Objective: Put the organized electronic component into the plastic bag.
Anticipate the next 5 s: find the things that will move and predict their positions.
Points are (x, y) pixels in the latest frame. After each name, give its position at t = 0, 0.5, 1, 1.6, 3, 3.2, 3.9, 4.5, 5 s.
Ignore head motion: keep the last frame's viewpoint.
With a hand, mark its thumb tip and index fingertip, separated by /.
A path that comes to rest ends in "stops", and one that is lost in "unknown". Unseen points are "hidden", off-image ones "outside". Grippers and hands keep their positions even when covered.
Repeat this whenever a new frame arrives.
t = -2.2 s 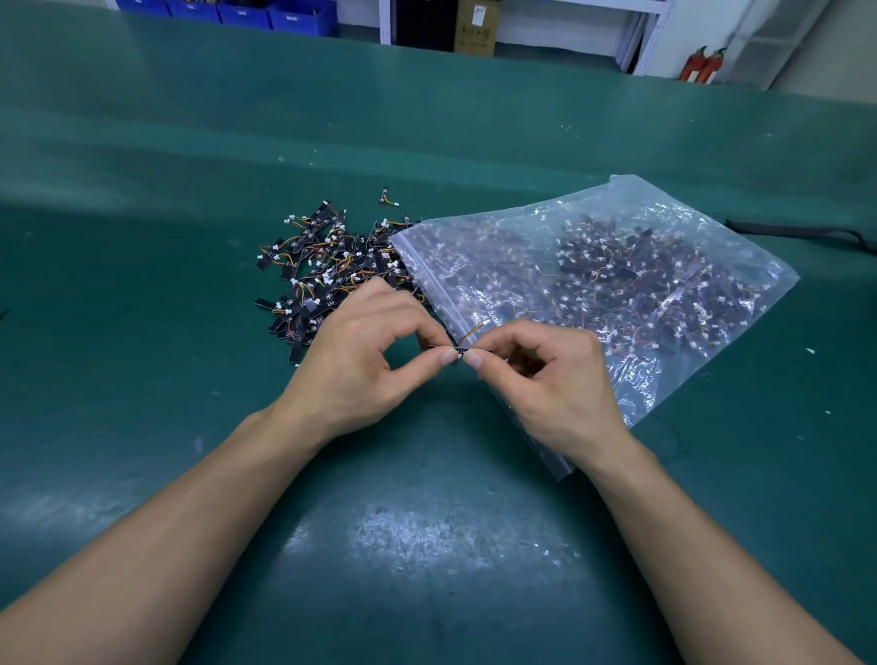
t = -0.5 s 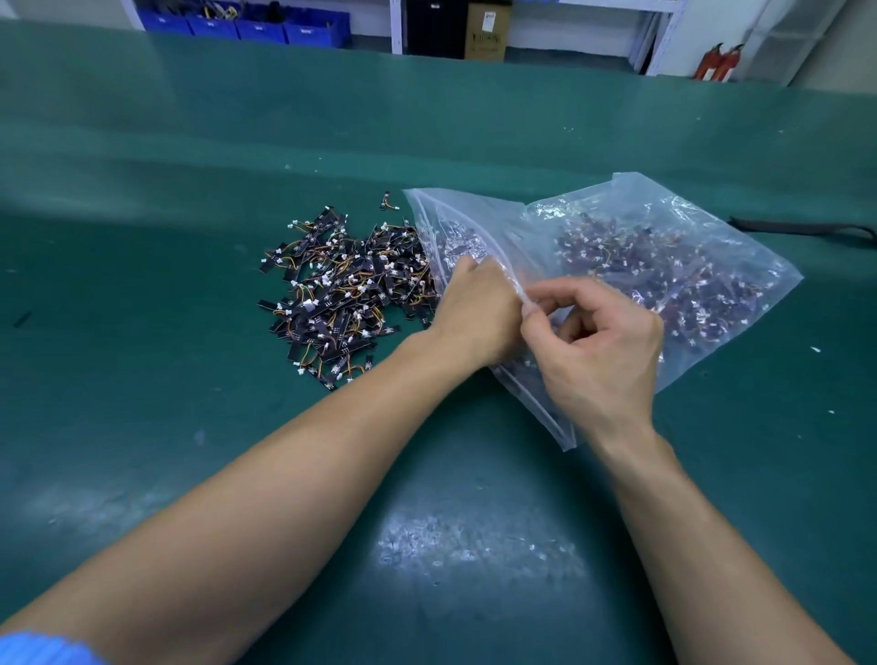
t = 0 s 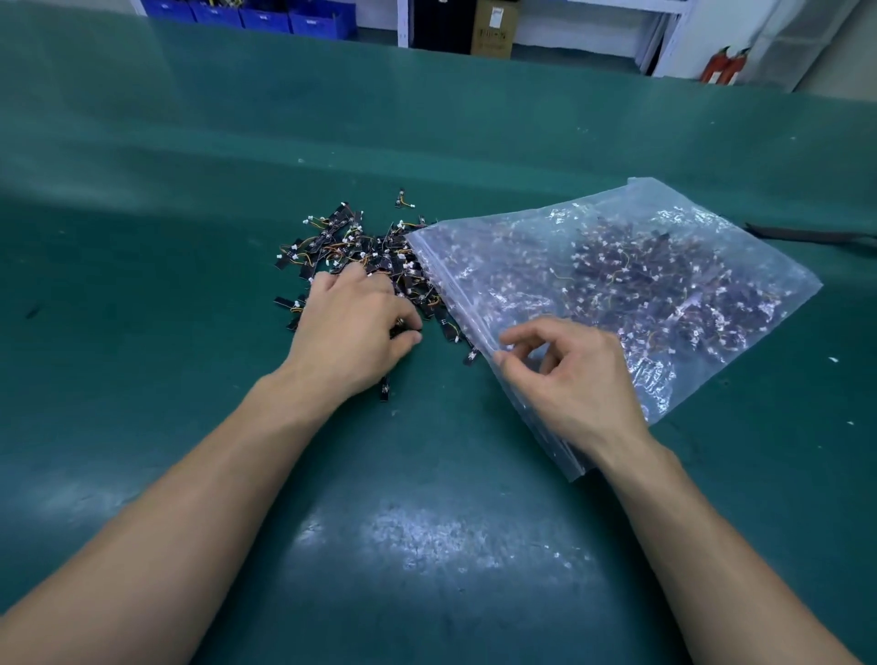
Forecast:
small black wired electronic component: hidden hidden (470, 328) (486, 332) (485, 333) (488, 331) (485, 336) stops
left hand: (422, 325)/(419, 322) (420, 313)/(418, 322) (458, 302)/(455, 303) (460, 322)/(456, 302) (474, 335)/(476, 328) (462, 325)/(465, 324) (471, 333)/(468, 330) (476, 343)/(469, 334) (468, 338)/(465, 338)
right hand: (499, 354)/(499, 344) (499, 350)/(495, 346) (485, 342)/(484, 366) (502, 325)/(496, 344) (502, 333)/(489, 330) (489, 346)/(487, 325) (489, 342)/(487, 332) (491, 346)/(490, 337) (492, 346)/(490, 346)

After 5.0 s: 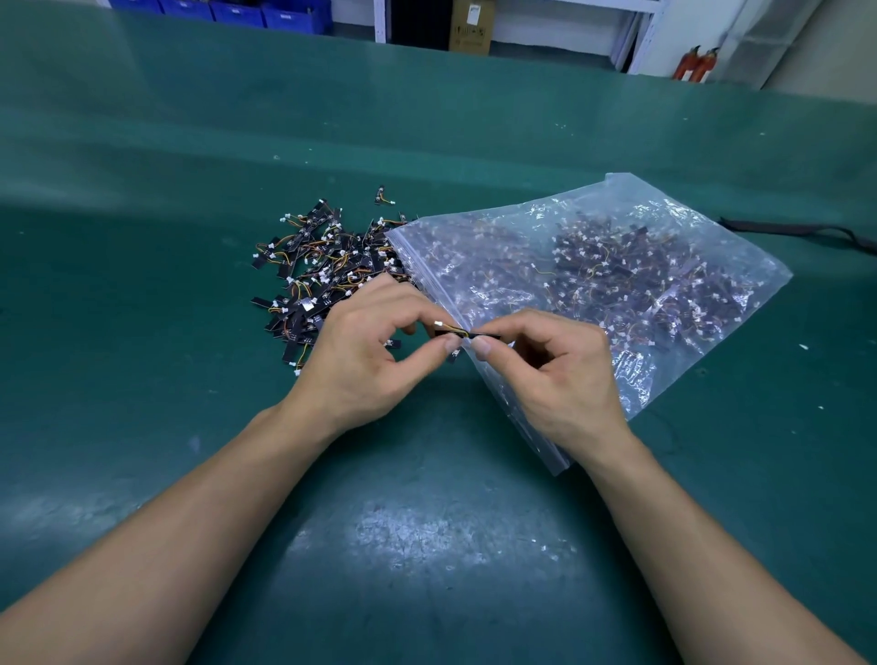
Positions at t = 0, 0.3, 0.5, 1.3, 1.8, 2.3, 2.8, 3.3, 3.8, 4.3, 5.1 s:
clear plastic zip bag of components: (586, 292) (586, 292) (586, 292) (586, 292) (586, 292) (586, 292) (586, 292) (586, 292) (586, 292) (599, 289) (623, 275)
left hand: (451, 334)/(448, 333) (444, 331)/(444, 337) (447, 332)/(444, 336) (451, 334)/(445, 338) (452, 334)/(446, 341) (451, 335)/(450, 342) (441, 335)/(443, 344) (444, 336)/(446, 344) (443, 337)/(440, 345) (442, 336)/(438, 337) (520, 282)/(523, 305)
right hand: (475, 341)/(473, 341) (472, 341)/(469, 335) (476, 336)/(472, 342) (476, 335)/(472, 342) (478, 338)/(473, 344) (479, 336)/(474, 342) (473, 341)/(470, 347) (475, 342)/(473, 347) (488, 346)/(484, 332) (526, 333)/(509, 317) (560, 313)/(548, 284)

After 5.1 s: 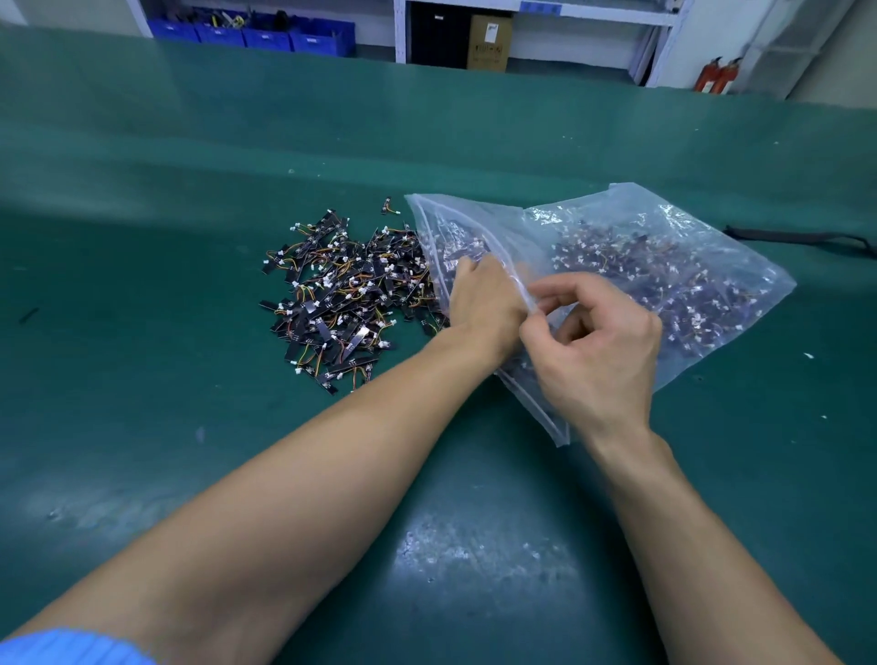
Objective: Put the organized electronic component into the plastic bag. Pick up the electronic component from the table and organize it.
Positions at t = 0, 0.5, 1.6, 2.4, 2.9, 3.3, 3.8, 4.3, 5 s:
clear plastic zip bag of components: (600, 278) (582, 292) (573, 296) stops
small black wired electronic component: hidden hidden hidden hidden (432, 304) (462, 338) (464, 340) (460, 340) (457, 339)
left hand: (514, 288)/(515, 310) (443, 315)/(425, 315) (441, 333)/(431, 339) (393, 319)/(394, 333) (398, 287)/(398, 299) (447, 331)/(446, 333) (452, 332)/(446, 337) (445, 329)/(439, 340) (440, 337)/(435, 346)
right hand: (544, 316)/(532, 288) (496, 346)/(487, 332) (476, 350)/(476, 352) (477, 353)/(476, 357) (478, 337)/(477, 316) (476, 338)/(471, 353) stops

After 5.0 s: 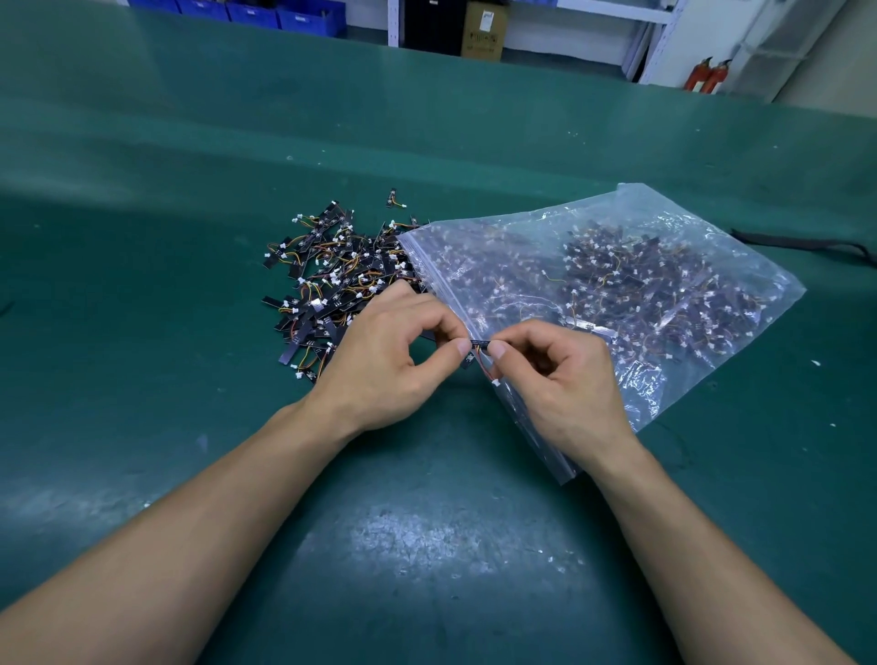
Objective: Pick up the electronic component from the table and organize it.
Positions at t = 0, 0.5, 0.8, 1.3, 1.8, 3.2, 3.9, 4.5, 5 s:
left hand: (463, 341)/(456, 350) (460, 339)/(453, 349) (463, 334)/(457, 342) (471, 329)/(463, 333) (469, 333)/(461, 333) (465, 338)/(461, 338) stops
right hand: (494, 343)/(488, 361) (489, 345)/(481, 355) (492, 344)/(486, 345) (494, 337)/(492, 334) (492, 342)/(490, 338) (491, 346)/(491, 342) (487, 350)/(487, 339) (489, 348)/(488, 344) (489, 349)/(487, 347)

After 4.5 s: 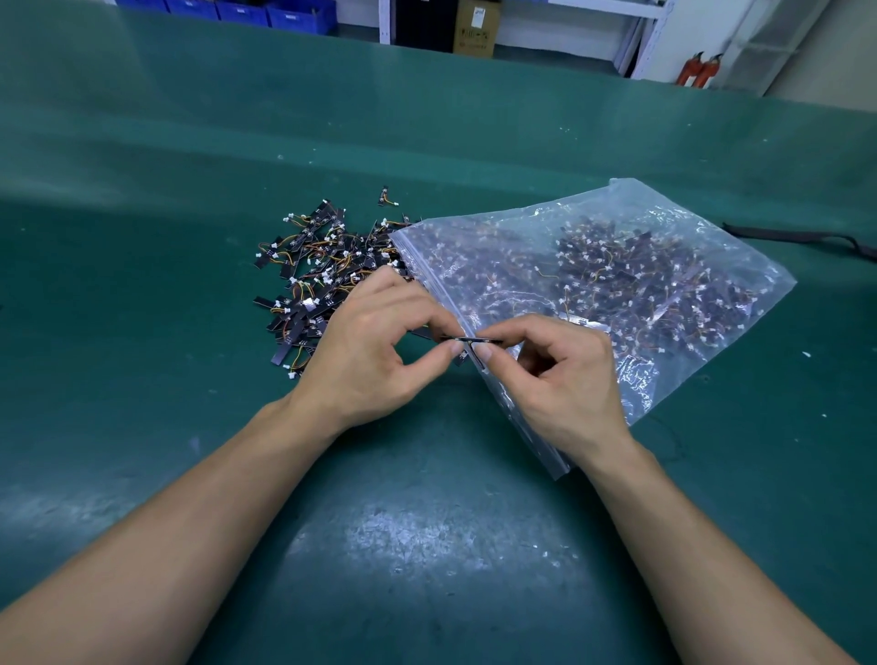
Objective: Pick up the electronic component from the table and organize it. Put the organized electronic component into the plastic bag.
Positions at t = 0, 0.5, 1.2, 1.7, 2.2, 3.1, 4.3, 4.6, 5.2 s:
clear plastic zip bag of components: (592, 296) (592, 296) (592, 296) (592, 296) (592, 296) (592, 296) (615, 282) (603, 291) (593, 297)
left hand: (455, 338)/(451, 338) (457, 343)/(453, 340) (453, 346)/(451, 345) (453, 345)/(451, 346) (455, 342)/(452, 344) (448, 339)/(443, 343) (495, 296)/(499, 287) (450, 313)/(445, 311) (410, 293)/(408, 298)
right hand: (480, 344)/(480, 340) (481, 345)/(479, 344) (478, 349)/(473, 351) (481, 349)/(476, 348) (480, 347)/(476, 348) (472, 361)/(475, 326) (537, 319)/(534, 292) (505, 340)/(501, 322) (492, 342)/(493, 338)

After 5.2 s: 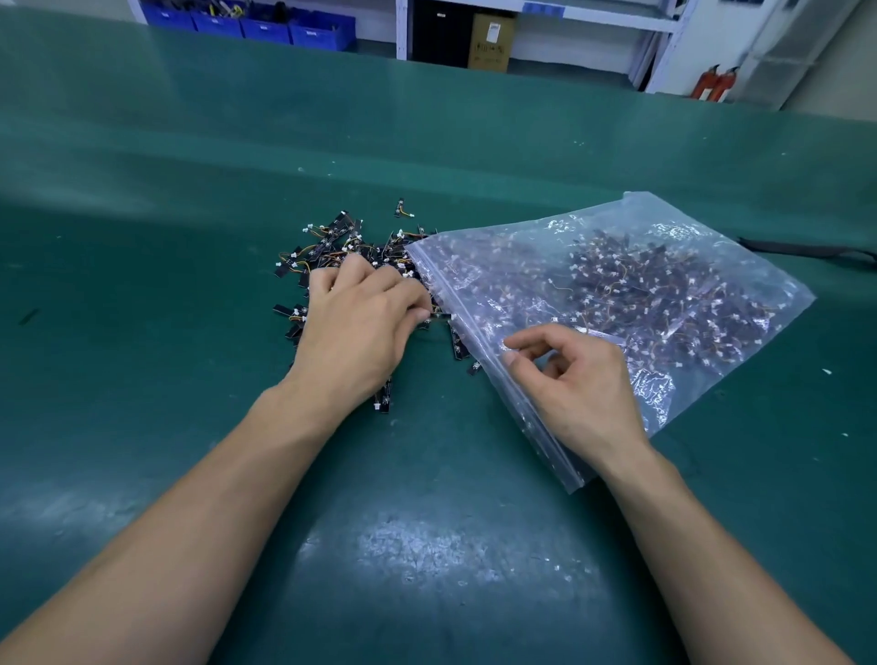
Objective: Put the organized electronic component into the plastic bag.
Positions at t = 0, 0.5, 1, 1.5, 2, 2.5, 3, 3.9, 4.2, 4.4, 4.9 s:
left hand: (425, 304)/(422, 309) (479, 342)/(477, 344) (487, 343)/(485, 344) (490, 367)/(487, 346) (491, 348)/(495, 350) (456, 333)/(476, 325) (475, 337)/(472, 353) (475, 343)/(470, 351) (467, 337)/(465, 350) (469, 341)/(468, 349) (472, 342)/(471, 352)
right hand: (505, 354)/(506, 350) (492, 359)/(498, 330) (493, 355)/(488, 351) (492, 349)/(486, 368) (507, 339)/(491, 362) (506, 345)/(502, 372) (504, 339)/(502, 359) (503, 341)/(500, 363) (500, 343)/(497, 360) stops

